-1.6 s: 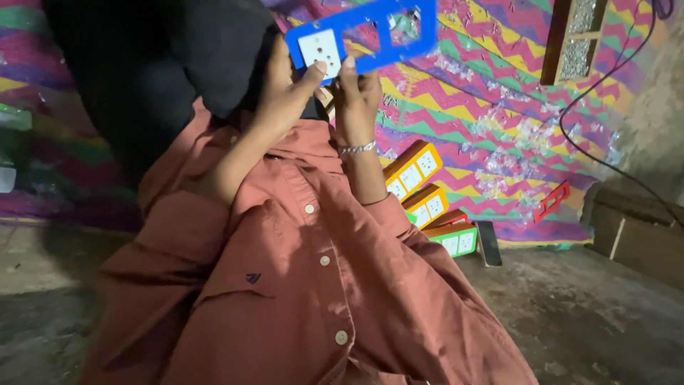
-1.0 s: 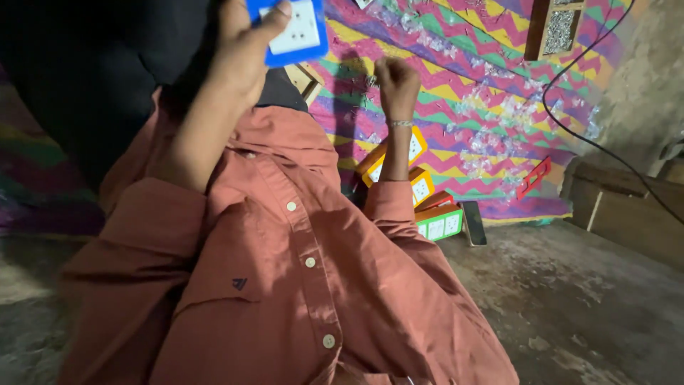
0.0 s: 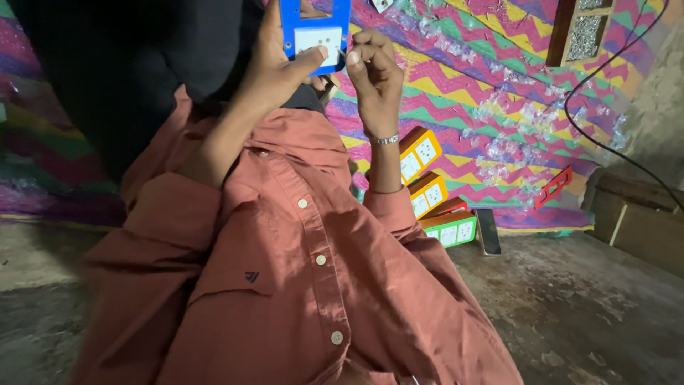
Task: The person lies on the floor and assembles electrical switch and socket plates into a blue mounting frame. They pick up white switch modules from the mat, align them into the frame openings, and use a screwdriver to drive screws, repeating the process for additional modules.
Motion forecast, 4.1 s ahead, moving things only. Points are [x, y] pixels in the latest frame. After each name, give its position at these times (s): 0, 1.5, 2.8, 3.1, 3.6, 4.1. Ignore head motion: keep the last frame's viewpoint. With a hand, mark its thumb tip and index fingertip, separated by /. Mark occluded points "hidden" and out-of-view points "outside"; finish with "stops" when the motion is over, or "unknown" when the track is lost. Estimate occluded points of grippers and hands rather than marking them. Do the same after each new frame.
blue mounting frame with white socket: [315, 19] [306, 6] [355, 58] [336, 47] [334, 44] [332, 42]
left hand: [325, 50]/outside [312, 56]/outside [339, 115]/[348, 52] [331, 93]/[335, 42] [327, 92]/[335, 35] [325, 89]/[331, 33]
right hand: [351, 57]/[349, 59] [360, 82]/[357, 66] [368, 78]/[373, 75] [373, 81]/[376, 76] [364, 92]/[369, 86] [333, 98]/[337, 83]

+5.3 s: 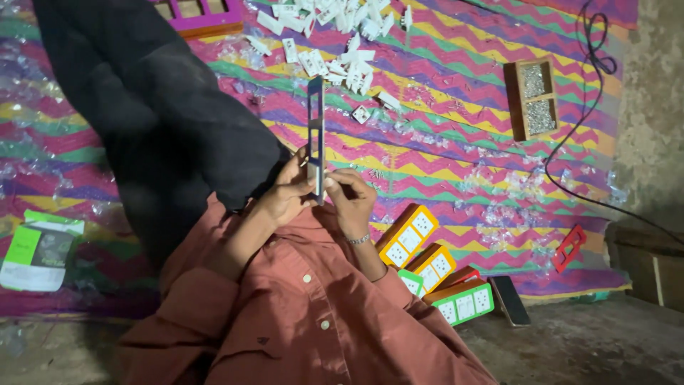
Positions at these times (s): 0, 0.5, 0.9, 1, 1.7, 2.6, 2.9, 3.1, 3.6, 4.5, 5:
blue mounting frame with white socket: [316, 137] [320, 139] [321, 138] [322, 138] [323, 140] [330, 144] [326, 142] [324, 143] [326, 142] [334, 145] [354, 158]
left hand: [313, 182]/[317, 152] [315, 182]/[320, 150] [317, 181]/[321, 152] [317, 183]/[321, 150] [319, 187]/[324, 152] [324, 187]/[324, 152] [323, 189]/[326, 152] [322, 188]/[325, 152] [325, 184]/[324, 151] [342, 200]/[323, 146] [342, 189]/[316, 140]
right hand: [328, 182]/[328, 176] [330, 187]/[330, 179] [331, 186]/[333, 181] [332, 184]/[335, 181] [338, 174]/[335, 177] [346, 175]/[337, 174] [343, 178]/[339, 179] [337, 181]/[335, 180] [343, 177]/[335, 171] [349, 96]/[355, 98] unknown

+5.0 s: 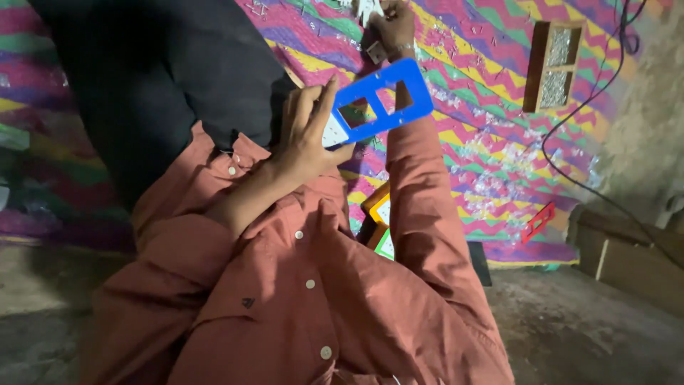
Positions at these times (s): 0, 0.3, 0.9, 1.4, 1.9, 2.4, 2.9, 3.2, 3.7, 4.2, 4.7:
blue mounting frame with white socket: [372, 105] [351, 78] [340, 69] [351, 81] [325, 66] [344, 74] [357, 88] stops
white switch module: hidden hidden [449, 50] [337, 90] [315, 68] [332, 80] [345, 96] [345, 98] [346, 97] [346, 98] [347, 102]
left hand: [350, 138]/[334, 77] [338, 120]/[306, 63] [325, 112]/[304, 52] [332, 115]/[325, 60] [324, 103]/[299, 52] [331, 115]/[316, 65] [338, 125]/[335, 92] stops

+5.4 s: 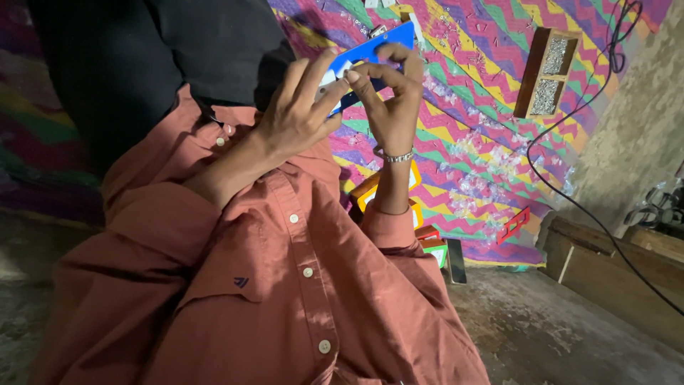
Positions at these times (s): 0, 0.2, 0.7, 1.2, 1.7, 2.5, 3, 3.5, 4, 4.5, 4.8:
blue mounting frame with white socket: [362, 68] [361, 69] [364, 74] [366, 75] [362, 75] [379, 82] [377, 88] [366, 62] [289, 41] [301, 39] [313, 37]
white switch module: [346, 75] [345, 75] [351, 85] [353, 88] [350, 88] [361, 96] [356, 99] [345, 72] [297, 35] [302, 29] [313, 35]
left hand: [333, 106]/[342, 74] [334, 108]/[344, 76] [336, 112]/[347, 75] [336, 114]/[344, 80] [333, 114]/[343, 78] [338, 103]/[341, 97] [340, 117]/[327, 116] [338, 105]/[335, 58] [291, 70]/[291, 23] [287, 55]/[318, 40] [291, 57]/[324, 48]
right hand: [348, 76]/[355, 70] [349, 76]/[356, 72] [356, 76]/[359, 73] [361, 75]/[359, 76] [359, 75]/[359, 76] [365, 92]/[371, 91] [361, 97]/[369, 97] [422, 106]/[411, 110] [371, 117]/[375, 114] [357, 104]/[359, 105] [372, 87]/[370, 88]

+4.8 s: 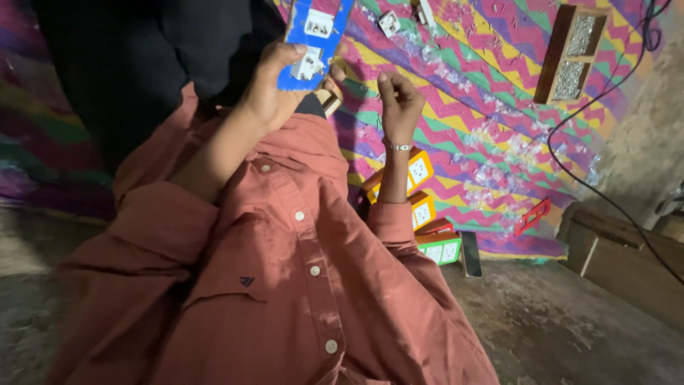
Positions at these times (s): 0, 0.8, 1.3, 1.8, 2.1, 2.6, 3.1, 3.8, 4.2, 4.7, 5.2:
blue mounting frame with white socket: [318, 27] [326, 29] [325, 28] [328, 32] stops
white switch module: [318, 25] [325, 32] [324, 31] [327, 35] [329, 37] [328, 36] [330, 38] [330, 37] [329, 37] stops
left hand: [296, 48]/[330, 38] [306, 56]/[334, 42] [304, 52]/[326, 42] [307, 58]/[333, 47] [307, 57]/[332, 45] [307, 55]/[334, 47] [308, 58]/[332, 51] [310, 55]/[335, 52] [310, 55]/[337, 49] [307, 54]/[329, 48] [308, 53]/[328, 46]
right hand: [383, 76]/[380, 77] [348, 45]/[345, 39] [340, 47]/[348, 36] [341, 46]/[351, 45] [343, 48]/[349, 42] [355, 50]/[353, 48] [352, 50]/[348, 51] [355, 52]/[352, 50] [354, 50]/[355, 40] [342, 55]/[348, 45] [344, 49]/[349, 45]

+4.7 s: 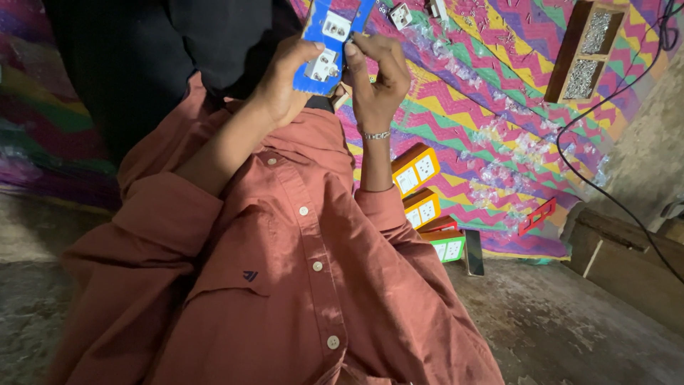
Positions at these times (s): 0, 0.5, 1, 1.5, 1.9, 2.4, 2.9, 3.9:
right hand: [350, 48]/[357, 37] [353, 42]/[358, 37] [361, 44]/[359, 44] [354, 42]/[359, 31] [353, 44]/[360, 31] [349, 53]/[357, 39] [372, 67]/[366, 30] [385, 70]/[351, 42]

